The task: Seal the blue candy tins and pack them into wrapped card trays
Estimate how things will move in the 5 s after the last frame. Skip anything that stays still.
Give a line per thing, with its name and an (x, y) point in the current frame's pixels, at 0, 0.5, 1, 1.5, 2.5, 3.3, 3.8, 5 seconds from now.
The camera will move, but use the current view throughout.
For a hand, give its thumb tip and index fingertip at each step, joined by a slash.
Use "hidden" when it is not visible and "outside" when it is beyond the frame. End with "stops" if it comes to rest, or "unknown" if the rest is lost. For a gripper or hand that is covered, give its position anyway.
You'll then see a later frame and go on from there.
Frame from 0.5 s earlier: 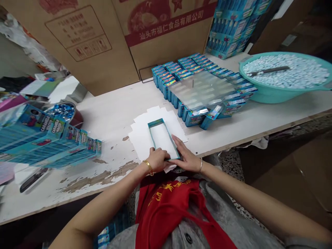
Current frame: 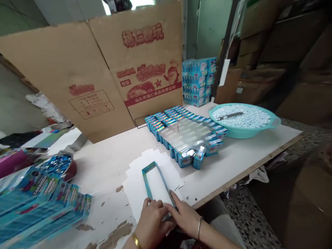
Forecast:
stack of clear plastic bags: (185, 134) (184, 133) (184, 132) (140, 130) (130, 156) stops
single clear plastic bag: hidden hidden hidden (184, 137) (168, 143) (136, 156) stops
left hand: (170, 218)/(170, 217) (167, 136)/(163, 142) (171, 134)/(168, 133) (136, 138)/(132, 138) (149, 138)/(147, 141) (176, 155)/(164, 142) (196, 166)/(178, 143) (189, 174)/(180, 143)
right hand: (166, 202)/(167, 189) (200, 125)/(208, 124) (197, 128)/(205, 126) (202, 130)/(203, 130) (212, 163)/(214, 157) (202, 163)/(194, 162) (197, 167)/(195, 156) (189, 180)/(194, 157)

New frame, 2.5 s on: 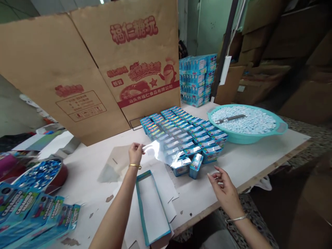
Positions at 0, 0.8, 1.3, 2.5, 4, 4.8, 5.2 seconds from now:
bunch of blue candy tins: (185, 165) (185, 165) (183, 166) (180, 175) (144, 183) stops
bunch of blue candy tins: (171, 147) (171, 147) (171, 147) (171, 147) (172, 152) (150, 220) (151, 216)
single clear plastic bag: (164, 149) (131, 161) stops
left hand: (143, 145)/(140, 148) (170, 166)/(158, 150) (192, 179)/(173, 152) (184, 190)/(175, 153) (179, 163)/(176, 140) outside/(146, 204) (147, 248)/(154, 199)
right hand: (210, 176)/(213, 168) (198, 176)/(191, 172) (193, 179)/(192, 166) (184, 194)/(190, 168) (156, 207)/(156, 188) (164, 205)/(157, 192) (164, 207)/(157, 193)

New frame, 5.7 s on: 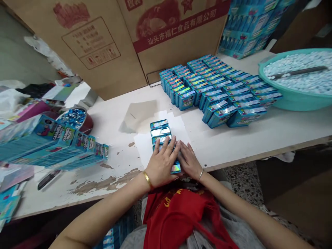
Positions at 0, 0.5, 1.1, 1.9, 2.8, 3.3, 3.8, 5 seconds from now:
blue and white card tray: (165, 150) (165, 150) (165, 150) (165, 150) (165, 150) (165, 150) (165, 151) (130, 203)
bunch of blue candy tins: (161, 131) (161, 131) (161, 131) (161, 131) (161, 131) (161, 131) (162, 131) (133, 172)
bunch of blue candy tins: (169, 158) (164, 162) (164, 162) (164, 162) (164, 162) (164, 162) (167, 159) (122, 221)
single clear plastic bag: (144, 116) (144, 116) (141, 116) (139, 102) (215, 113) (203, 112) (177, 141) (163, 143)
left hand: (185, 174)/(181, 142) (136, 125)/(134, 126) (135, 123)/(135, 125) (119, 103)/(121, 108) (216, 129)/(216, 123) (186, 139)/(189, 131) unknown
right hand: (177, 155)/(174, 143) (175, 125)/(174, 123) (180, 137)/(180, 136) (152, 128)/(154, 129) (202, 142)/(216, 147) (224, 137)/(223, 150) (176, 153)/(179, 159) (168, 160)/(162, 156)

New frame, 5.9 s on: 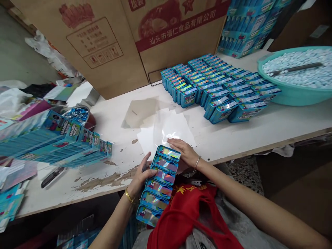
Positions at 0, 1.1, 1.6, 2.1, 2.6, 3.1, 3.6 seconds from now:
blue and white card tray: (159, 187) (156, 183) (159, 179) (160, 179) (159, 170) (156, 164) (156, 164)
bunch of blue candy tins: (165, 165) (163, 162) (165, 157) (166, 158) (164, 147) (161, 144) (161, 144)
bunch of blue candy tins: (154, 202) (151, 199) (154, 192) (156, 192) (156, 182) (151, 174) (151, 174)
single clear plastic bag: (170, 130) (169, 130) (175, 128) (171, 127) (168, 123) stops
left hand: (155, 170)/(151, 153) (151, 167)/(146, 147) (155, 162)/(149, 146) (156, 162)/(154, 146) (155, 152)/(157, 143) (153, 137)/(153, 131) (154, 131)/(152, 134)
right hand: (170, 145)/(165, 142) (172, 145)/(165, 142) (173, 142)/(167, 138) (172, 136)/(168, 137) (175, 137)/(169, 135) (176, 137)/(173, 135) (175, 136)/(175, 140)

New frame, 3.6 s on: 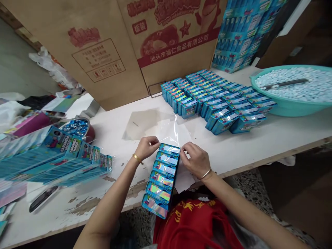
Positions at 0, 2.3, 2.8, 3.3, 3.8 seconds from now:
blue and white card tray: (162, 181) (158, 171) (158, 168) (159, 167) (162, 164)
bunch of blue candy tins: (167, 158) (170, 164) (171, 161) (172, 159) (175, 157)
bunch of blue candy tins: (158, 193) (142, 169) (144, 167) (145, 166) (148, 165)
single clear plastic bag: (173, 133) (153, 161) (155, 161) (158, 161) (161, 159)
left hand: (159, 144)/(158, 148) (130, 176)/(120, 169) (128, 173)/(130, 174) (126, 169)/(130, 173) (135, 170)/(134, 173)
right hand: (183, 149)/(182, 154) (184, 163)/(191, 168) (182, 166)/(191, 172) (185, 171)/(192, 179) (194, 157)/(194, 162)

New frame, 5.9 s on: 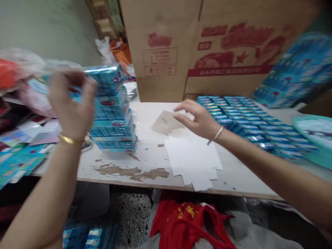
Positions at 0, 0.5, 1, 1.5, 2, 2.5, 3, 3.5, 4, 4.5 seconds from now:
white card tray blank with blue back: (193, 161) (197, 158) (205, 157) (198, 162) (203, 160) (203, 160) (205, 154) (203, 154) stops
left hand: (102, 85)/(92, 77) (206, 193)/(202, 182) (207, 177)/(205, 180) (185, 182)/(188, 182) (207, 184)/(203, 186) (211, 185)/(205, 186) (210, 180)/(206, 177) (206, 191)/(195, 168) (208, 182)/(217, 166) (206, 182)/(211, 170)
right hand: (175, 117)/(174, 114) (217, 178)/(210, 167) (226, 180)/(218, 179) (224, 184)/(217, 183) (223, 188)/(213, 183) (225, 197)/(213, 185) (224, 190)/(226, 179) (218, 190)/(209, 177) (216, 184)/(208, 183) (217, 184)/(234, 177)

